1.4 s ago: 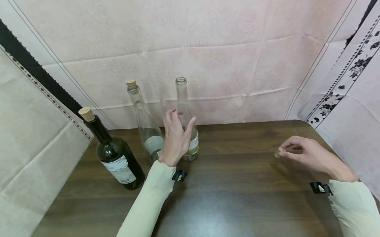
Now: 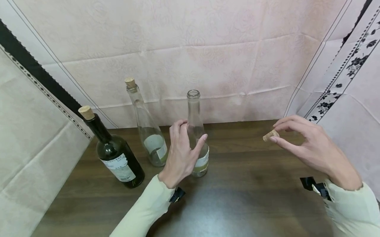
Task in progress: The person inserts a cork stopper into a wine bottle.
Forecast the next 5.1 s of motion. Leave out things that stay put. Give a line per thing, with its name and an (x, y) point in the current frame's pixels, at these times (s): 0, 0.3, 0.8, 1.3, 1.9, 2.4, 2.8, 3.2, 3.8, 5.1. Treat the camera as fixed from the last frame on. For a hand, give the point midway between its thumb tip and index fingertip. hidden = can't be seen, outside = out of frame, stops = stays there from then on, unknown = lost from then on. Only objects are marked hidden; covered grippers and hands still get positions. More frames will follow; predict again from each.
clear glass wine bottle: (198, 138) (201, 140) (207, 148) (218, 157) (224, 161) (229, 165) (229, 165) (228, 164) (229, 164) (214, 156)
cork stopper: (271, 136) (269, 134) (266, 129) (264, 120) (253, 113) (241, 116) (236, 117) (234, 118) (233, 120) (216, 105)
left hand: (198, 132) (202, 134) (210, 144) (220, 152) (226, 158) (230, 162) (230, 161) (230, 162) (231, 163) (217, 150)
right hand: (271, 138) (271, 139) (268, 131) (268, 119) (257, 111) (243, 112) (236, 112) (234, 113) (231, 117) (245, 121)

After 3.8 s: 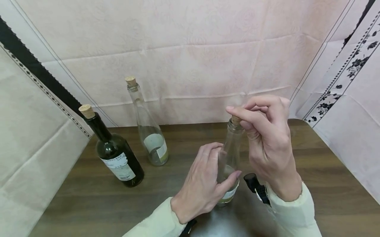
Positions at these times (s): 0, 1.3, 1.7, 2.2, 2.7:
clear glass wine bottle: (229, 164) (214, 155) (205, 148) (192, 139) (187, 129)
cork stopper: (236, 121) (217, 105) (203, 99) (188, 92) (182, 83)
left hand: (231, 163) (217, 150) (206, 143) (193, 134) (187, 125)
right hand: (234, 117) (247, 121) (245, 133) (243, 142) (246, 147)

